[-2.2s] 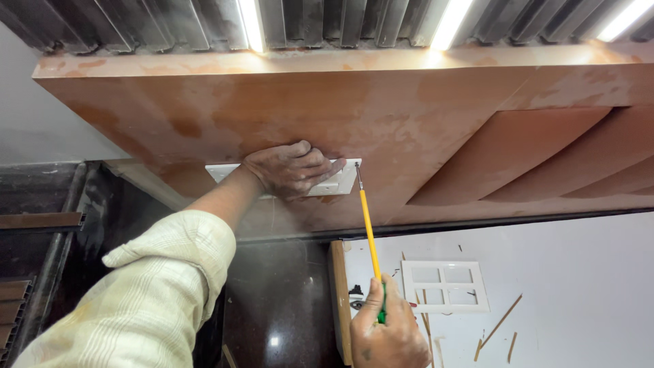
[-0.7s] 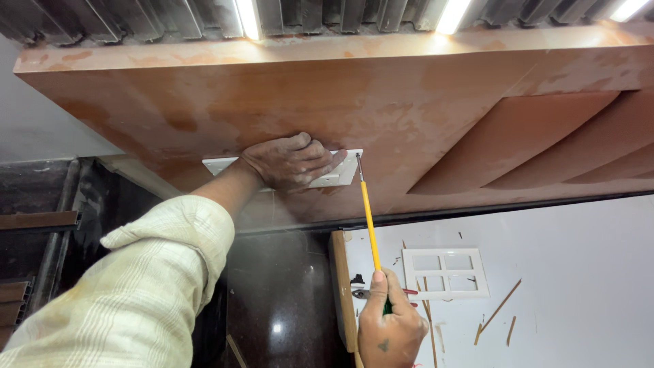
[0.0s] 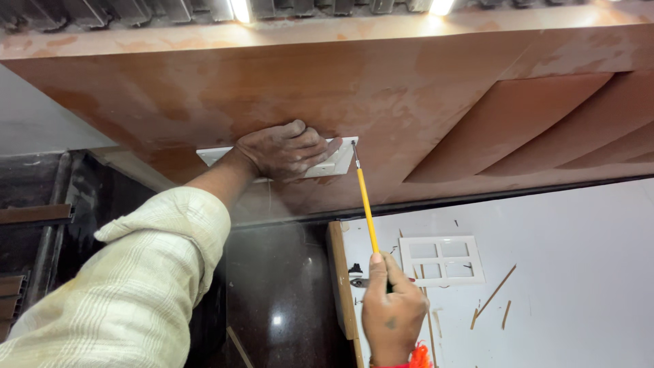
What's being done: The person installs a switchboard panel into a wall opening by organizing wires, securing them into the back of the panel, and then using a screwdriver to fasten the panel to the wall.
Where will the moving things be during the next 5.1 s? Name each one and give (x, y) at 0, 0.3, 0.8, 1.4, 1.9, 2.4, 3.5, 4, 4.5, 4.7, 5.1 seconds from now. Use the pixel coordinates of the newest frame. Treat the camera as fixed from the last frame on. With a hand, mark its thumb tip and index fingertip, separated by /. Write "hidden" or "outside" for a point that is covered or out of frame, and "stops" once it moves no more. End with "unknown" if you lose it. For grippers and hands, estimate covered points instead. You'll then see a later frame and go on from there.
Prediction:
right hand: (378, 260)/(377, 256) (377, 257)/(368, 257) (374, 253)/(366, 250) (371, 257)/(375, 251) (369, 258)/(350, 269) (373, 257)/(378, 250) (387, 256)/(389, 252) (372, 260)/(380, 253) (387, 252)/(375, 255) (387, 255)/(374, 258) (383, 255)/(384, 246)

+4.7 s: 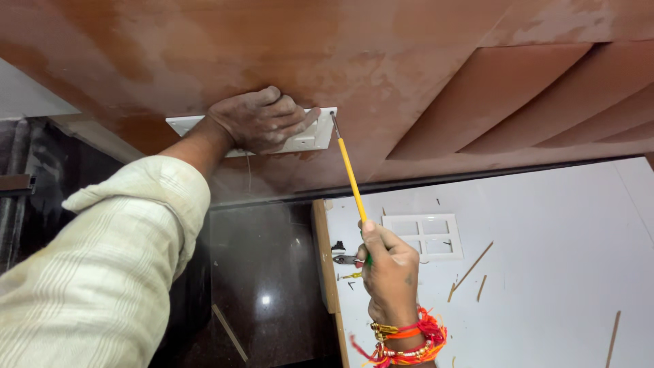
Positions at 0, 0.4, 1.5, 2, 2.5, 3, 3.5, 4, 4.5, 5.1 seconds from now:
yellow screwdriver with green handle: (357, 193) (356, 190) (356, 194) (347, 196) (343, 201) (351, 199) (350, 196) (351, 198) (348, 199) (343, 197)
right hand: (368, 227)/(356, 231) (365, 227)/(366, 218) (366, 231)/(373, 224) (355, 231)/(349, 237) (372, 233)/(349, 235) (361, 233)/(360, 231) (346, 232)/(353, 228) (361, 227)/(347, 232) (355, 229)/(353, 238) (350, 228)/(341, 235)

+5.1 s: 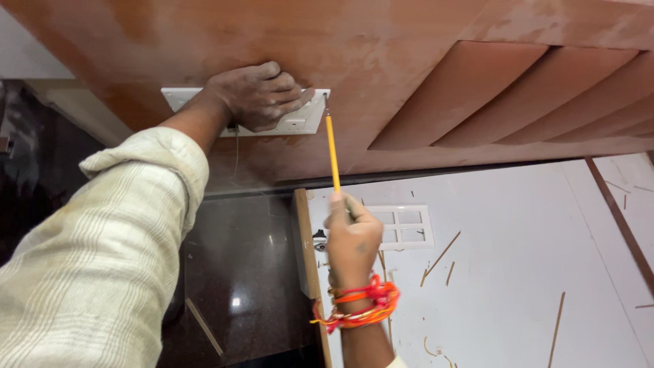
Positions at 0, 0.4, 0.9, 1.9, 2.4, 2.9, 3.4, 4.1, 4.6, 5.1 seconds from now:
right hand: (341, 194)/(331, 202) (346, 194)/(344, 202) (345, 197)/(331, 206) (321, 194)/(305, 196) (344, 193)/(351, 187) (342, 193)/(345, 190) (340, 198)/(345, 192) (340, 196)/(346, 190) (343, 202)/(353, 191) (344, 196)/(356, 185)

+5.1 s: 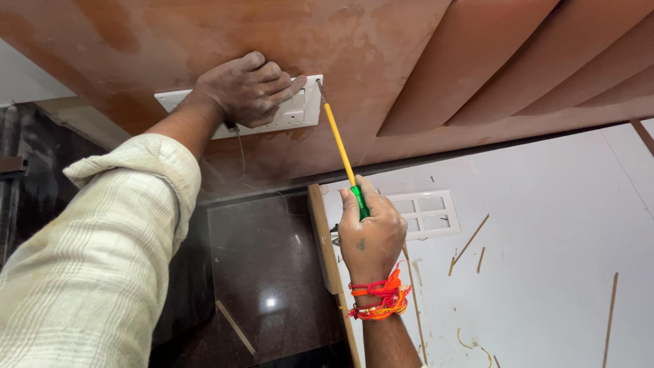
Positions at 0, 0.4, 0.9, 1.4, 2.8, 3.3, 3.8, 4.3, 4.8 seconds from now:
left hand: (279, 105)/(300, 75) (279, 105)/(300, 75) (280, 108)/(302, 77) (283, 105)/(304, 77) (298, 80)/(299, 79) (309, 82)/(303, 80) (297, 85)/(301, 76) (298, 83)/(300, 75) (270, 42)/outside
right hand: (347, 188)/(359, 176) (345, 191)/(357, 182) (345, 195)/(346, 189) (347, 190)/(358, 180) (340, 186)/(352, 176) stops

